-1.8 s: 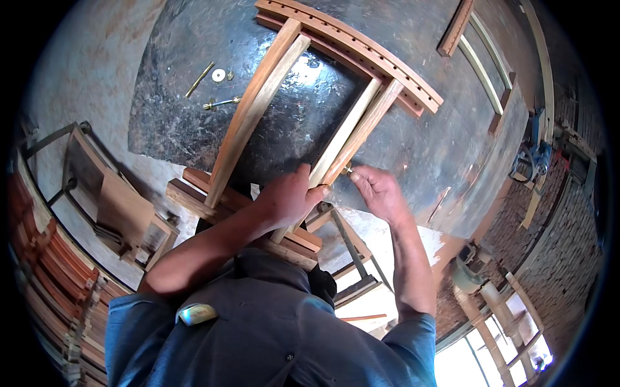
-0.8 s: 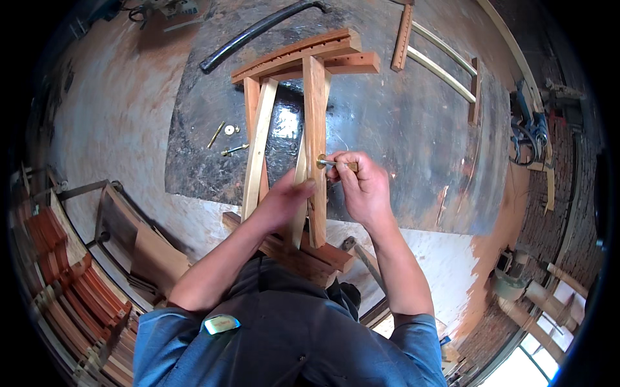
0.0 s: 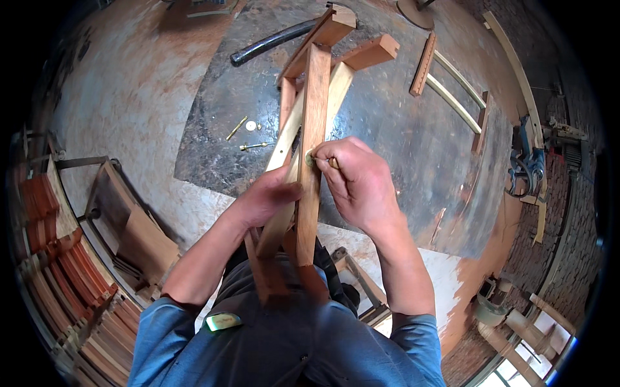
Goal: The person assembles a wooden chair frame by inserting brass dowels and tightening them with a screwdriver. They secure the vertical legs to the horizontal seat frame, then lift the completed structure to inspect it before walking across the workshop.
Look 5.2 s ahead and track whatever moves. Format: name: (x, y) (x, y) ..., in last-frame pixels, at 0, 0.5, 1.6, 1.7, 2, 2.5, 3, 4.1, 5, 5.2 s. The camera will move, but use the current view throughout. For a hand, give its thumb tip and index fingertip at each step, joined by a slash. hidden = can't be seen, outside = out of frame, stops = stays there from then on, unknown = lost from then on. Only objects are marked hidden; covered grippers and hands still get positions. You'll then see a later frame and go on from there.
wooden folding stool frame: (302, 150) (353, 150) (366, 154) (366, 154) (365, 150) (367, 149) (369, 146) (380, 145) (389, 150) (385, 146)
steel bolt with brass cap: (324, 160) (381, 155) (397, 158) (398, 158) (395, 155) (390, 155) (398, 150) (434, 154) (432, 152) (427, 148)
left hand: (306, 189)/(316, 172) (362, 191)/(367, 181) (367, 177)/(378, 168) (367, 176)/(378, 168) (365, 172)/(375, 168) (366, 172)/(374, 171) (370, 174)/(378, 168) (387, 171)/(391, 177) (391, 179)/(394, 176) (389, 174)/(385, 176)
right hand: (323, 164)/(327, 161) (378, 157)/(381, 149) (397, 162)/(398, 156) (397, 162)/(398, 155) (396, 156)/(399, 150) (393, 158)/(398, 151) (398, 151)/(404, 149) (437, 152)/(449, 147) (432, 148)/(448, 144) (426, 146)/(442, 146)

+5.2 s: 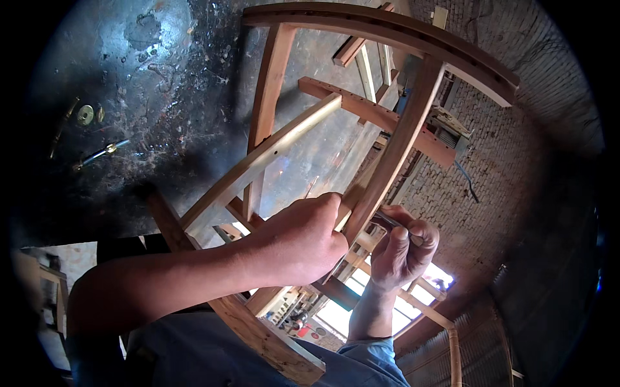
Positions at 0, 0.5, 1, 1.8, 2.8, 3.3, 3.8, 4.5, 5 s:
wooden folding stool frame: (325, 179) (331, 168) (318, 163) (335, 167) (331, 162) (338, 162) (335, 159) (337, 162) (324, 190)
steel bolt with brass cap: (395, 226) (396, 225) (400, 227) (401, 214) (398, 214) (401, 201) (399, 196) (379, 189) (369, 210)
left hand: (337, 235)/(322, 225) (340, 224)/(322, 223) (340, 229)/(328, 216) (345, 220)/(333, 208) (341, 222)/(321, 214) (338, 213)/(341, 186) (341, 202)/(329, 193) (344, 206)/(341, 178) (337, 228)/(330, 190)
right hand: (401, 234)/(409, 227) (400, 234)/(411, 227) (407, 232)/(418, 230) (407, 223)/(417, 217) (401, 215)/(408, 218) (401, 198)/(402, 200) (404, 193)/(403, 197) (392, 191)/(393, 178) (372, 213)/(370, 181)

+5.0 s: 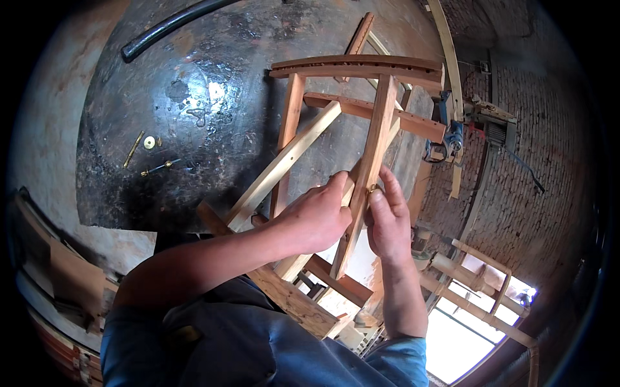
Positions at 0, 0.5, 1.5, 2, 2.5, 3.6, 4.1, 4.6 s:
wooden folding stool frame: (329, 179) (320, 192) (309, 173) (309, 175) (308, 178) (310, 173) stops
steel bolt with brass cap: (373, 190) (364, 207) (357, 201) (355, 200) (354, 200) (343, 198) stops
long brass rod: (134, 149) (134, 149) (134, 149) (136, 142) (139, 136) hidden (287, 233) (281, 233)
left hand: (343, 210)/(338, 180) (336, 223)/(326, 183) (332, 215)/(324, 193) (162, 148)/(155, 138) (135, 140)/(138, 129) (136, 144)/(133, 146) (264, 245)/(267, 230) (246, 177)/(268, 161)
right hand: (373, 190)/(376, 166) (361, 209)/(366, 201) (356, 203)/(362, 191) (351, 201)/(361, 186) (350, 200)/(358, 184) (383, 212)/(398, 188) (288, 240)/(286, 219) (280, 226)/(280, 204)

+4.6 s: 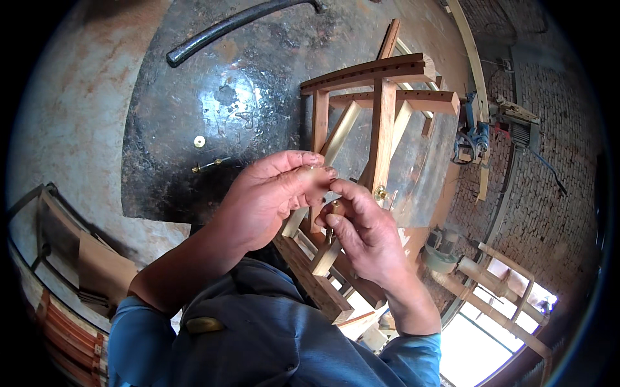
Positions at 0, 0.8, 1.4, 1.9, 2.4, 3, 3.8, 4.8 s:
long brass rod: (331, 223) (303, 197) (280, 176) (174, 205) (173, 219) (205, 210) hidden hidden
brass washer: (200, 141) (200, 141) (200, 141) (197, 142) (207, 145) (224, 150) (349, 177) hidden
left hand: (304, 173)/(322, 160) (316, 192)/(326, 185) (276, 180)/(278, 161) (157, 177)/(164, 168) (168, 178)/(176, 176) (221, 155)/(227, 156) (344, 180)/(340, 186) (348, 189)/(352, 195)
right hand: (331, 216)/(331, 197) (326, 207)/(330, 201) (288, 196)/(297, 195) (209, 147)/(210, 144) (205, 147)/(204, 144) (233, 150)/(235, 145) (373, 214)/(394, 187) (396, 192)/(383, 172)

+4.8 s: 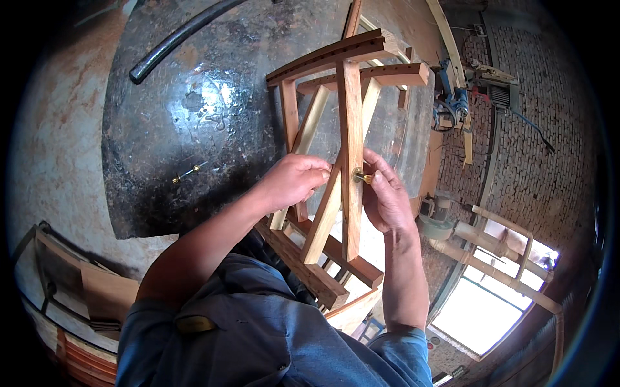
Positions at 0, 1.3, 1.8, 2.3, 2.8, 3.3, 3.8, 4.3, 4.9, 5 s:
wooden folding stool frame: (331, 163) (357, 162) (346, 167) (335, 170) stops
steel bolt with brass cap: (364, 177) hidden (360, 170) (349, 176) stops
left hand: (326, 174)/(332, 179) (326, 170)/(327, 159) (339, 174)/(341, 172) (339, 176)/(339, 174) (339, 174)/(339, 171) (343, 176)/(343, 173) (347, 180)/(342, 173) (336, 183)/(332, 177) (335, 175)/(335, 170) (338, 173)/(338, 170)
right hand: (374, 171)/(359, 152) (396, 160)/(381, 158) (385, 167)/(370, 165) (374, 173)/(359, 170) (374, 173)/(358, 170) (373, 174)/(357, 170) (371, 174)/(355, 168) (371, 173)/(353, 168) (371, 170)/(357, 164) (371, 170)/(357, 164)

